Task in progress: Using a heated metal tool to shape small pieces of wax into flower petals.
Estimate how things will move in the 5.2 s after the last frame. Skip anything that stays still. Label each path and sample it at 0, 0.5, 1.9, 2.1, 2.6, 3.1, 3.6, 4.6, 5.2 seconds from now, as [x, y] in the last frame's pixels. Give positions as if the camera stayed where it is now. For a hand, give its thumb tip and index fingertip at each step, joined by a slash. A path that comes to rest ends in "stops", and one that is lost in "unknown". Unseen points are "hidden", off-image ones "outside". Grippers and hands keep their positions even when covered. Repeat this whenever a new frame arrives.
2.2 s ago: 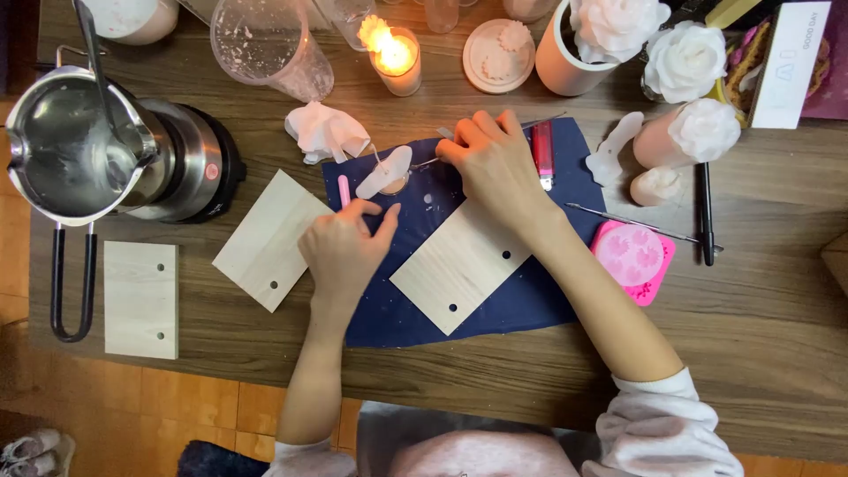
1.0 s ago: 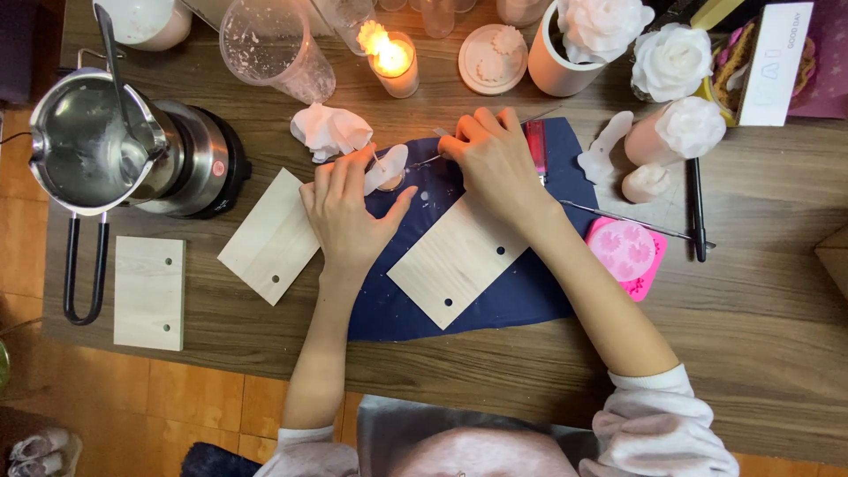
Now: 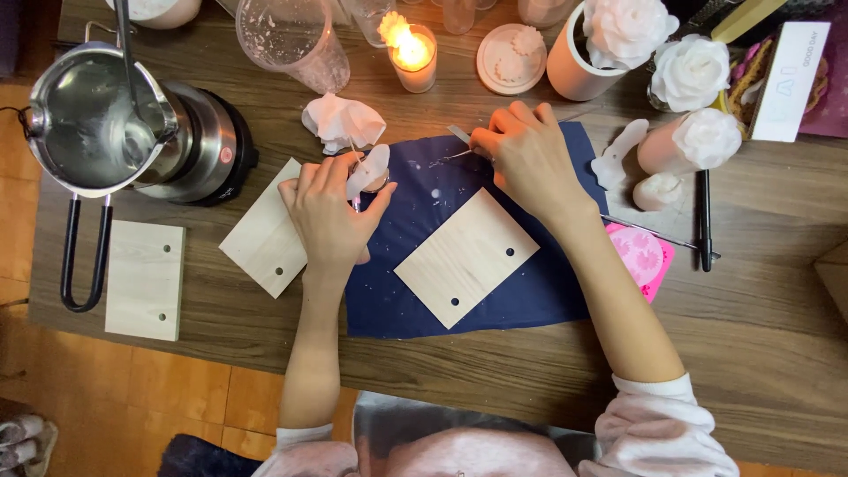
thin metal sculpting tool: [472, 151] [476, 153] [541, 126] [543, 121] [486, 161] [481, 161] [478, 162] [576, 126] [480, 161]
left hand: [392, 182]/[362, 163] [387, 193]/[327, 156] [482, 274]/[447, 205] [483, 276]/[449, 203] [475, 246]/[442, 188] [477, 245]/[446, 186] [485, 248]/[451, 185] [496, 259]/[470, 188] [490, 247]/[466, 194]
right hand: [480, 147]/[491, 155] [489, 150]/[495, 159] [558, 137]/[558, 132] [549, 137]/[563, 132] [489, 162]/[497, 163] [485, 161]/[489, 162] [486, 164]/[489, 164] [565, 142]/[583, 131] [491, 171]/[491, 163]

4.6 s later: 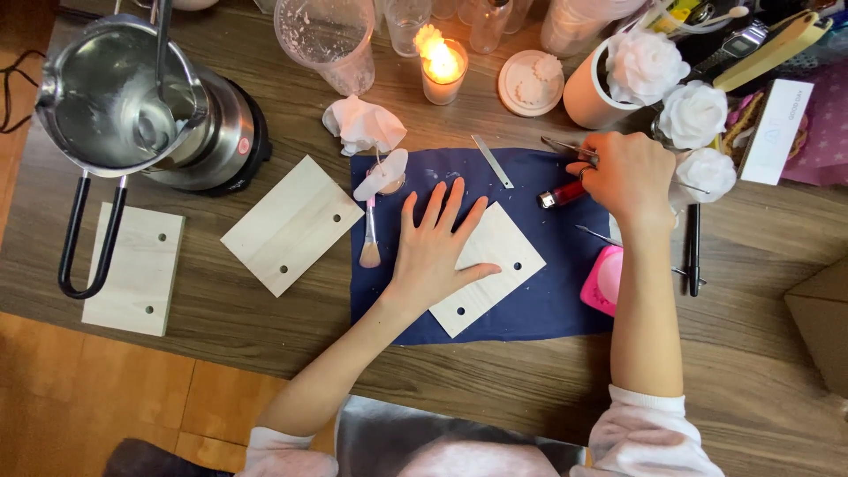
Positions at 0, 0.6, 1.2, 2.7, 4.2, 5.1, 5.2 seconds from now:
thin metal sculpting tool: [583, 151] [497, 175] [480, 187] [469, 186] [510, 208] [503, 189] [494, 192]
left hand: [503, 271]/[484, 200] [500, 259]/[480, 205] [452, 221]/[440, 222] [482, 246]/[452, 204] [53, 94]/[77, 100] [448, 239]/[451, 226] [442, 239]/[441, 228]
right hand: [572, 165]/[589, 156] [507, 186]/[507, 178] [489, 193]/[503, 203] [485, 195]/[490, 200] [554, 223]/[511, 213] [516, 201]/[520, 201] [514, 200]/[520, 205]

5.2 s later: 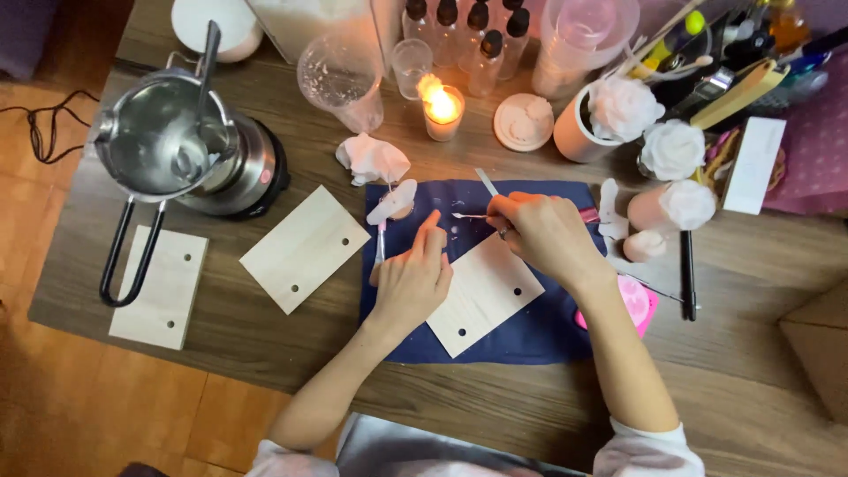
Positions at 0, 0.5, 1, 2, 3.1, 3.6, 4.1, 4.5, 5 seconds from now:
thin metal sculpting tool: [490, 217] [475, 215] [473, 211] [471, 205] [471, 200] [469, 192] [467, 196] [473, 194] [500, 195]
left hand: [442, 260]/[441, 249] [434, 252]/[435, 242] [432, 249]/[434, 241] [441, 249]/[434, 240] [468, 258]/[449, 232] [486, 263]/[457, 215] stops
right hand: [509, 224]/[514, 229] [494, 223]/[496, 229] [489, 211]/[495, 226] [496, 216]/[494, 224] [487, 195]/[489, 213] [472, 188]/[479, 195] [474, 191]/[476, 197] [483, 194]/[481, 195] [507, 193]/[511, 198]

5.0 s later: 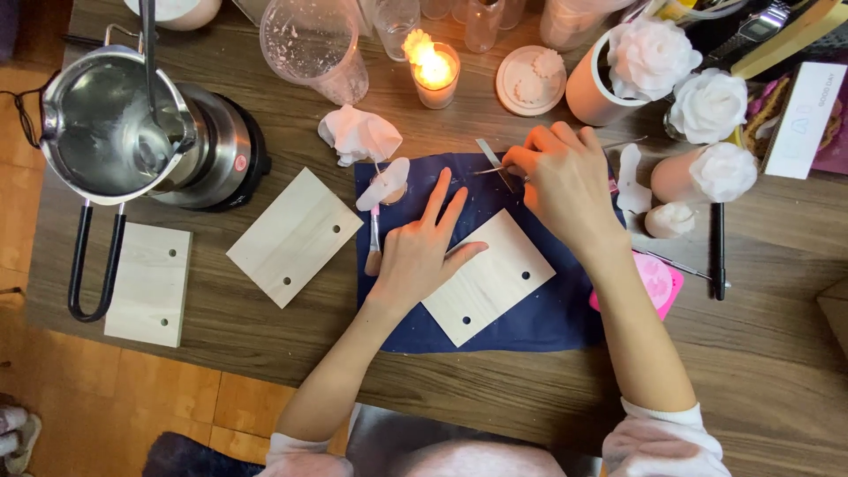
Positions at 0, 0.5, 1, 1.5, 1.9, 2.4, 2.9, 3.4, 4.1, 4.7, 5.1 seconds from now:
thin metal sculpting tool: [505, 168] [499, 172] [501, 172] [503, 166] [497, 169] [500, 171] [515, 192] [500, 202] [501, 211] [491, 232] [486, 231]
left hand: [490, 246]/[461, 190] [492, 245]/[463, 189] [489, 239]/[467, 184] [488, 239]/[471, 188] [488, 241]/[471, 189] [488, 239]/[472, 190] [458, 241]/[449, 208] [456, 226]/[453, 209] stops
right hand: [513, 166]/[518, 171] [508, 171]/[513, 174] [511, 173]/[513, 175] [519, 167]/[518, 171] [522, 175]/[511, 174] [513, 171]/[515, 177] [537, 192]/[534, 193] [523, 205]/[509, 201] [526, 219]/[513, 213] [530, 255]/[506, 240] [512, 251]/[501, 240]

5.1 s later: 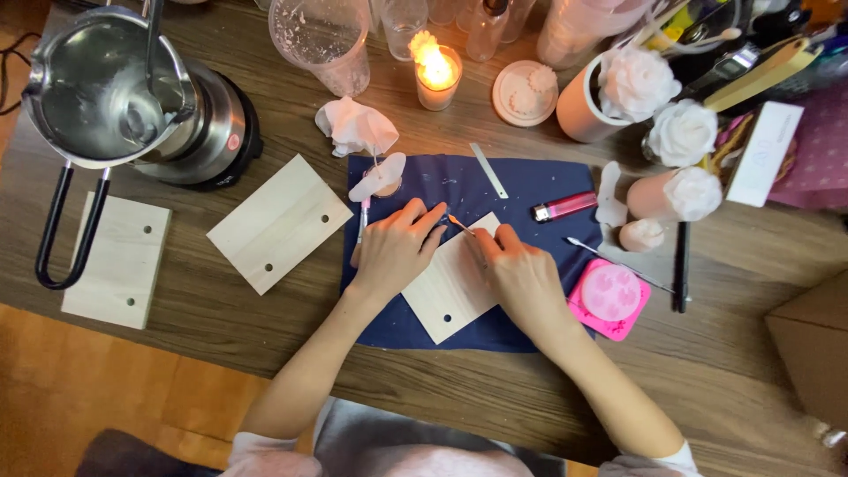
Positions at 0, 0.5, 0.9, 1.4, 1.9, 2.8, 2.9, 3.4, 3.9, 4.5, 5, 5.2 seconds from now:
thin metal sculpting tool: [472, 233] [473, 230] [473, 227] [472, 227] [472, 224] [477, 222] [477, 221] [477, 216] [476, 216] [478, 221] [492, 208] [494, 211]
left hand: [440, 224]/[444, 208] [441, 223]/[446, 206] [443, 223]/[447, 202] [443, 224]/[446, 206] [443, 224]/[447, 205] [445, 225]/[446, 203] [444, 224]/[446, 203] [445, 225]/[446, 201] [445, 226]/[446, 202] [443, 226]/[445, 205] [442, 225]/[438, 218] [442, 223]/[435, 222]
right hand: [496, 254]/[485, 242] [493, 250]/[485, 238] [497, 251]/[485, 234] [493, 249]/[485, 236] [495, 248]/[489, 237] [502, 244]/[489, 229] [495, 239]/[487, 226] [509, 234]/[486, 222] [511, 235]/[485, 222] [509, 235]/[483, 223] [523, 228]/[500, 211] [525, 233]/[503, 218]

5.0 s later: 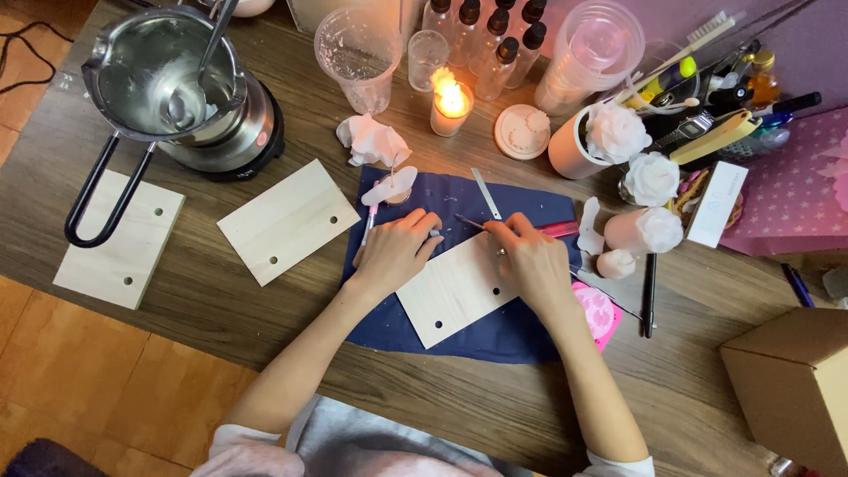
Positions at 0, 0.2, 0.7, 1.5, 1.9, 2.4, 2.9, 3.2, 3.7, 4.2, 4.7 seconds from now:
thin metal sculpting tool: [484, 228] [485, 231] [485, 233] [490, 231] [493, 231] [489, 232] [499, 226] [498, 218] [522, 237] [526, 244] [519, 240]
left hand: [438, 238]/[435, 231] [438, 236]/[432, 235] [448, 228]/[445, 232] [450, 227]/[439, 234] [434, 235]/[426, 246] [97, 62]/[110, 55] [172, 108]/[170, 117] [432, 217]/[427, 225] [460, 268]/[449, 235] [484, 283]/[479, 226] [474, 266]/[482, 230]
right hand: [510, 248]/[491, 231] [512, 254]/[493, 238] [512, 256]/[496, 238] [505, 243]/[501, 238] [502, 246]/[499, 236] [499, 242]/[497, 235] [504, 233]/[514, 238] [503, 231]/[509, 228] [529, 244]/[533, 245] [531, 253]/[538, 252] [523, 246]/[532, 247]

